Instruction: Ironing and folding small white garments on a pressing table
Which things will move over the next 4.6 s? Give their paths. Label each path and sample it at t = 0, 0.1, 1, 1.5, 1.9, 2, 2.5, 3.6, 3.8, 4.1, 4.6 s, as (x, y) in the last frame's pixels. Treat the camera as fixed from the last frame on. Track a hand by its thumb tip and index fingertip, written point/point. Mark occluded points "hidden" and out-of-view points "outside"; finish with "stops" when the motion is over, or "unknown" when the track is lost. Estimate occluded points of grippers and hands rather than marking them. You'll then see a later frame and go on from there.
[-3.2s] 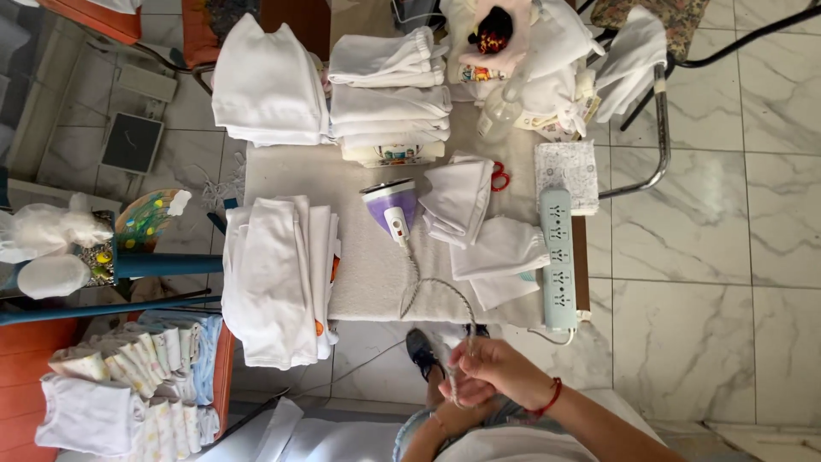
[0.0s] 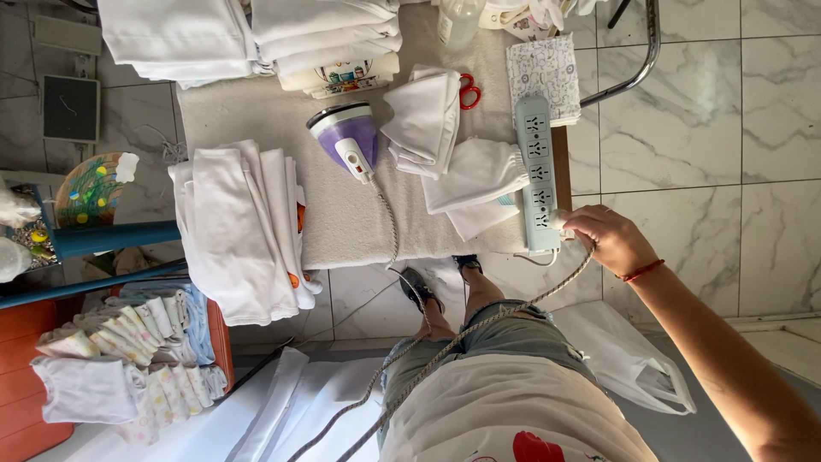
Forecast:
braided iron cord with plug: (494, 318) (491, 316) (460, 321) (507, 393) (518, 417) (518, 403) (502, 335) (386, 219) stops
pale blue power strip: (538, 171) (538, 171) (532, 175) (570, 287) (611, 333) (599, 325) (545, 270) (554, 239) (554, 239) hidden hidden
folded grey-patterned cloth: (543, 80) (543, 80) (543, 80) (543, 80) (543, 80) (543, 80) (543, 80) (543, 80) (543, 80) (535, 77) outside
right hand: (575, 227)/(565, 230) (566, 232)/(563, 236) (549, 243)/(529, 238) (632, 342)/(616, 339) (649, 405)/(635, 394) (627, 373)/(618, 375) (549, 306)/(546, 308) (605, 233)/(599, 225) (605, 127)/(602, 124) (565, 74)/(588, 68) outside

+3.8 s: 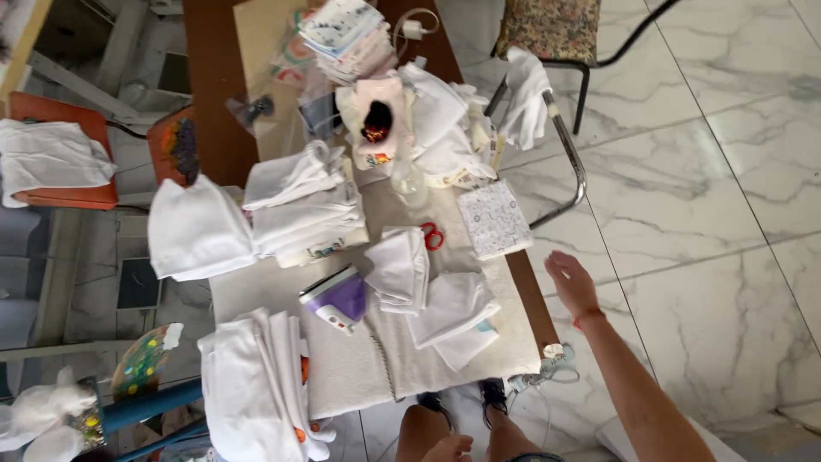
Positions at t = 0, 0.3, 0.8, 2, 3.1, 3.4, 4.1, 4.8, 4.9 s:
folded grey-patterned cloth: (494, 219) (490, 219) (450, 136) hidden hidden (309, 37) stops
small bundle of folded white pants: (399, 268) (399, 268) (399, 268) (396, 273) (310, 213) (299, 218) (323, 193) (296, 115) (288, 121)
tall stack of folded white and printed cream garments: (305, 205) (305, 205) (305, 205) (305, 205) (305, 205) (302, 201) (309, 190) (294, 124) (287, 127)
left hand: (464, 432)/(470, 438) (414, 428)/(422, 409) (351, 405)/(363, 380) (378, 385)/(384, 369) (272, 281)/(276, 273) (289, 260)/(294, 259) (260, 214)/(265, 202) (241, 168)/(258, 179) (254, 191)/(283, 200)
right hand: (548, 262)/(550, 256) (504, 223)/(525, 212) (439, 135)/(453, 129) (364, 263)/(381, 262) (267, 188)/(273, 183) (248, 200)/(235, 168) (273, 159)/(270, 153) (260, 96)/(269, 89) (254, 100)/(259, 89)

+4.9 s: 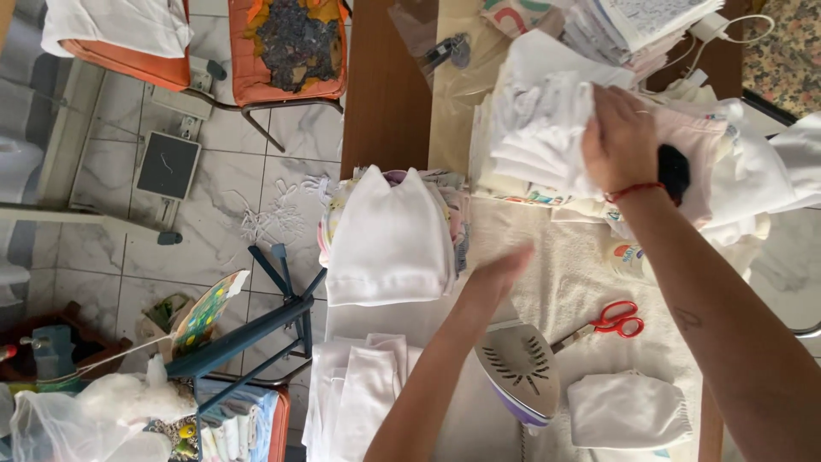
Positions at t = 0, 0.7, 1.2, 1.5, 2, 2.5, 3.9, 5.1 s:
small bundle of folded white pants: (549, 122) (577, 119) stops
stack of baby hats with white top: (390, 237) (399, 231) (400, 181) (369, 114) (394, 128) (396, 136) stops
folded white pants with blue tag: (627, 411) (627, 411) (627, 411) (627, 411) (627, 411) (627, 411) (634, 442) (424, 148)
left hand: (529, 253)/(527, 250) (348, 283)/(358, 269) (384, 204)/(391, 198) (382, 195)/(388, 191) (393, 273)/(394, 252) (441, 388)/(429, 375) outside outside
right hand: (591, 115)/(588, 87) (473, 202)/(463, 175) (390, 223)/(391, 146) (380, 177)/(364, 91) (419, 187)/(396, 118) (692, 391)/(690, 379) (662, 453)/(633, 411) (445, 175)/(445, 150)

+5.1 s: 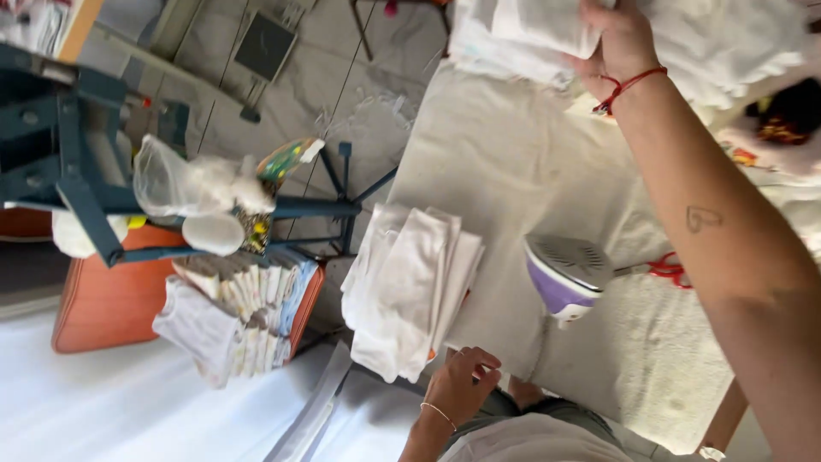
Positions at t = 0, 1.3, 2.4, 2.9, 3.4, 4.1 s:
folded white pants with blue tag: (545, 21) outside stops
red-handled scissors: hidden (650, 245) (621, 158) stops
folded pink and cream garments: (782, 139) (782, 139) (782, 139) (782, 139) (782, 139) (802, 110)
right hand: (578, 14)/outside (676, 271)/(687, 267) outside/(795, 226) outside outside outside

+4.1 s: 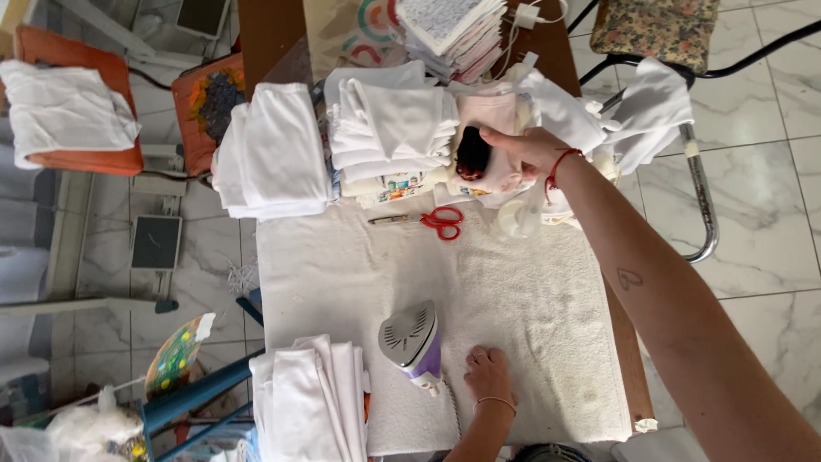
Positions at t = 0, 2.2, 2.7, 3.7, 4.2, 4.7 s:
folded pink and cream garments: (491, 144) (698, 453) (743, 384) outside outside outside
small black cloth with flame print: (472, 151) (550, 253) hidden hidden hidden hidden
left hand: (509, 403)/(493, 360) (590, 274)/(575, 283) outside outside outside outside
right hand: (478, 133)/(523, 152) outside outside outside outside outside

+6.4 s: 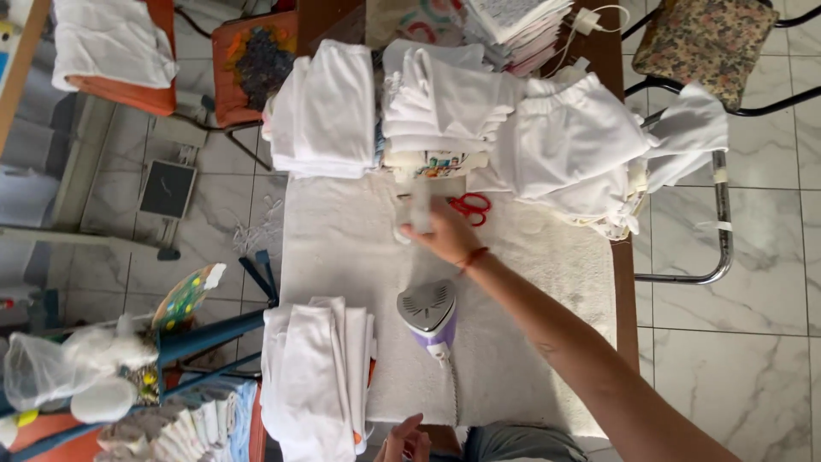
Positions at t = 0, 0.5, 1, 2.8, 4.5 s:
clear spray bottle: (416, 216) (398, 212) stops
white elastic-waist shorts: (571, 132) (571, 132) (611, 135) outside outside
right hand: (402, 229)/(407, 214) (583, 109)/(640, 74) (697, 145)/(696, 109) unknown

